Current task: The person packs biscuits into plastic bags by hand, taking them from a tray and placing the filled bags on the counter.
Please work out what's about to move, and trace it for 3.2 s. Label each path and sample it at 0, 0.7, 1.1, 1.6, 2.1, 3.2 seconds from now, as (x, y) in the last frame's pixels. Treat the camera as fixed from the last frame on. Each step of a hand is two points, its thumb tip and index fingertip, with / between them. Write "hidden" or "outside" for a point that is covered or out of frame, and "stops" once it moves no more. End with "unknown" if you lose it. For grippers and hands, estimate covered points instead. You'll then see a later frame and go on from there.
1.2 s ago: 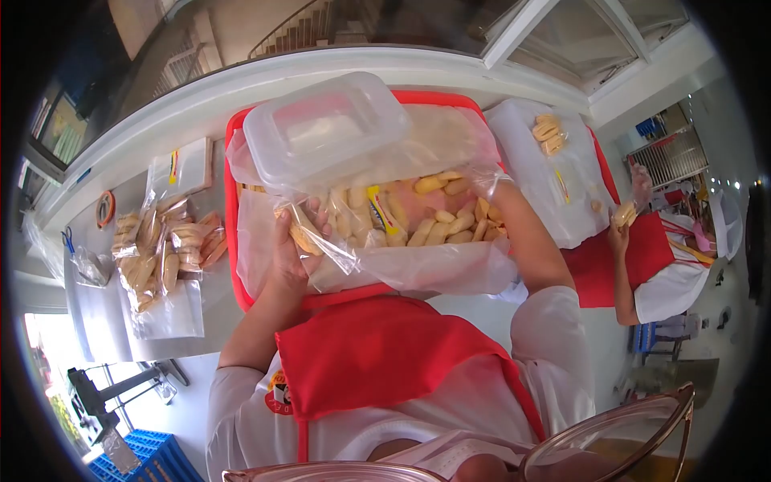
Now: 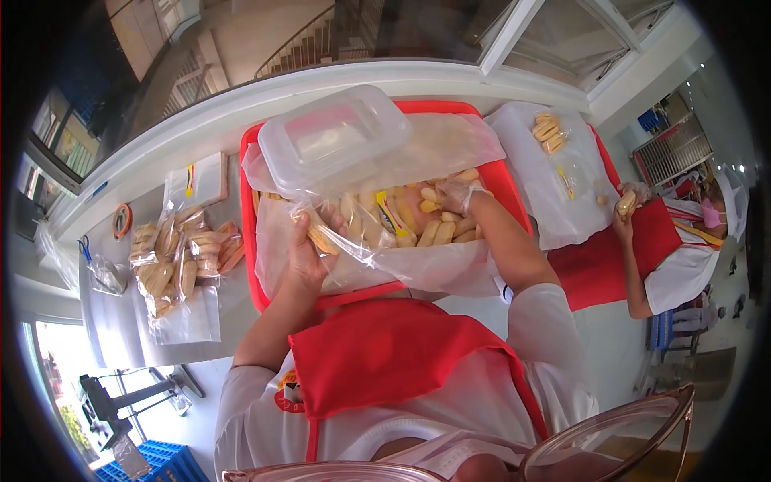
clear plastic bag with biscuits: (331, 235) (339, 228) (359, 233) (354, 229) (349, 231) (382, 256)
handful of long biscuits: (436, 196) (409, 237) (398, 222) (364, 218) (353, 222) (373, 250)
left hand: (302, 214)/(319, 205) (302, 207)/(310, 191) (336, 224)/(333, 198) (335, 220)/(345, 199) (318, 219)/(342, 200) (318, 224)/(345, 221)
right hand: (432, 201)/(432, 192) (415, 256)/(423, 233) (404, 253)/(414, 221) (384, 257)/(384, 224) (375, 255)/(370, 219) (407, 266)/(398, 243)

